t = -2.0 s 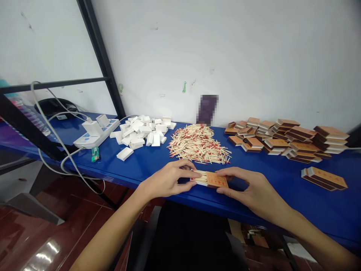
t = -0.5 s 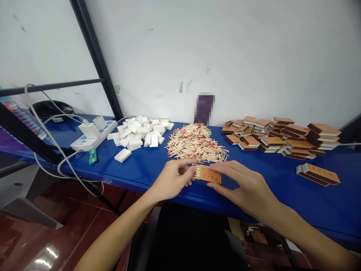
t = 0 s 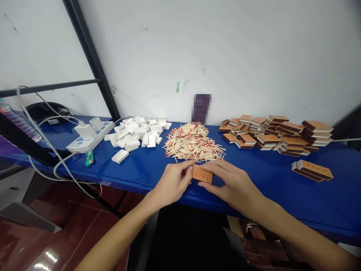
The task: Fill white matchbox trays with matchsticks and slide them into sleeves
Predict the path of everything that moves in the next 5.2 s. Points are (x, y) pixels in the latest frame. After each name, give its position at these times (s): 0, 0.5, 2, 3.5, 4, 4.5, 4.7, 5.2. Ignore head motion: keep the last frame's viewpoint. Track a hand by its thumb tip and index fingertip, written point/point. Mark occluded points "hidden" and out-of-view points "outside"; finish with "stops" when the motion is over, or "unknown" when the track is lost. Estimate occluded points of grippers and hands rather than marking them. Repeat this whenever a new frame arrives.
orange matchbox sleeve: (202, 175) (203, 175) (314, 162) (331, 164) stops
empty white matchbox tray: (120, 156) (120, 156) (120, 156) (194, 176) stops
small bunch of red-tipped matchsticks: hidden hidden (189, 165) (198, 166) stops
left hand: (194, 167)/(199, 162) (194, 172)/(202, 159) (157, 148)/(160, 145) (190, 185)/(199, 168) (173, 163)/(175, 162) (180, 168)/(188, 167) (184, 171)/(191, 170) (179, 152)/(181, 155)
right hand: (203, 180)/(200, 170) (204, 182)/(199, 172) (300, 166)/(306, 157) (203, 167)/(205, 170) (203, 166)/(201, 166) (205, 165)/(203, 167) (206, 165)/(207, 169) (208, 166)/(211, 169)

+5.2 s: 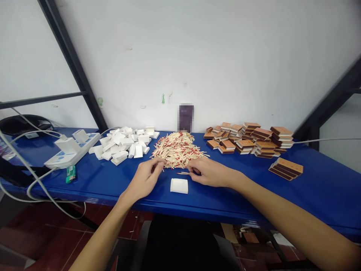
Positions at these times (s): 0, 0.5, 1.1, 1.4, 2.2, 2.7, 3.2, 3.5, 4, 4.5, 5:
empty white matchbox tray: (179, 185) (179, 185) (179, 185) (179, 185) (179, 185) (179, 185) (179, 185) (179, 185) (166, 185) (162, 180) (162, 180)
small bunch of red-tipped matchsticks: (183, 173) (184, 174) (184, 174) (184, 174) (183, 175) (184, 175) (184, 175) (184, 175) (183, 175) (183, 177) (184, 180)
left hand: (164, 163)/(167, 165) (162, 163)/(166, 167) (160, 170)/(167, 169) (163, 168)/(168, 169) (167, 170)/(176, 164) (168, 171)/(176, 167) (170, 170)/(176, 165) (173, 172)/(176, 172) (171, 191)/(171, 183) (164, 167)/(160, 175) (165, 171)/(168, 171)
right hand: (194, 174)/(196, 177) (198, 175)/(199, 177) (188, 169)/(183, 172) (183, 172)/(178, 171) (185, 175)/(186, 177) (189, 167)/(188, 168) (184, 165)/(183, 167) (187, 163)/(184, 161) (182, 173)/(183, 175) (184, 177)/(186, 178) (186, 168)/(182, 168)

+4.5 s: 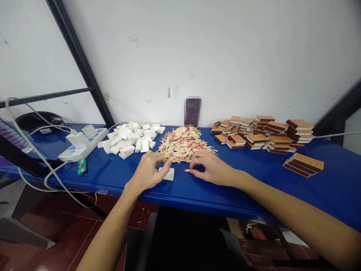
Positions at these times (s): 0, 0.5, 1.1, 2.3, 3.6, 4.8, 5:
left hand: (170, 161)/(166, 168) (171, 165)/(174, 165) (168, 167)/(173, 168) (169, 168)/(175, 167) (176, 178)/(183, 170) stops
right hand: (190, 171)/(192, 172) (192, 162)/(188, 163) (179, 159)/(179, 159) (191, 177)/(186, 176) (192, 176)/(195, 177) (189, 174)/(185, 175) (189, 172)/(187, 175)

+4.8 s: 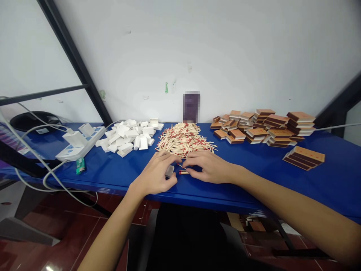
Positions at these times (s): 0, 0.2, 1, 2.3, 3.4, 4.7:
left hand: (173, 174)/(182, 165) (174, 174)/(181, 167) (175, 175)/(181, 173) (172, 167)/(178, 166) (176, 166)/(179, 162) (180, 166)/(181, 165)
right hand: (188, 170)/(185, 171) (188, 168)/(186, 171) (190, 173)/(189, 175) (191, 174)/(195, 174) (196, 156)/(193, 158) (186, 164)/(185, 166)

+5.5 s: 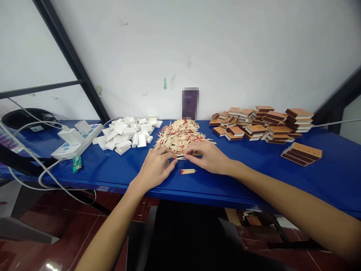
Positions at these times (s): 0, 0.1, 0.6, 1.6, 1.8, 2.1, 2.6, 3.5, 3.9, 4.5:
left hand: (177, 160)/(177, 162) (177, 160)/(177, 161) (170, 155)/(169, 161) (176, 161)/(182, 164) (177, 160)/(180, 160) (178, 162)/(184, 162) (184, 160)/(188, 162) (170, 157)/(180, 160) (170, 158)/(175, 158) (176, 164)/(179, 162)
right hand: (186, 156)/(184, 159) (185, 157)/(184, 160) (189, 159)/(187, 161) (188, 150)/(188, 155) (189, 149)/(187, 152) (190, 147)/(189, 147) (191, 147)/(191, 150) (186, 160)/(185, 163) (190, 149)/(185, 151) (185, 159)/(181, 161)

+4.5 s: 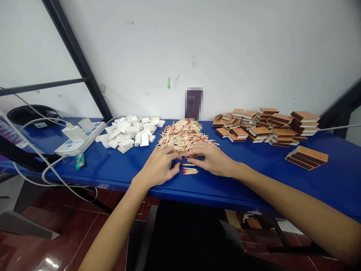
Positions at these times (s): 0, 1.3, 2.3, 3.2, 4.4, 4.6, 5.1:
left hand: (178, 164)/(182, 162) (184, 166)/(185, 165) (177, 166)/(185, 168) (189, 179)/(186, 170) (185, 174)/(184, 170) (187, 180)/(187, 173) (183, 164)/(182, 164)
right hand: (188, 159)/(184, 161) (195, 157)/(196, 158) (197, 159)/(198, 161) (191, 175)/(193, 169) (198, 154)/(198, 156) (193, 155)/(196, 158) (194, 156)/(194, 159)

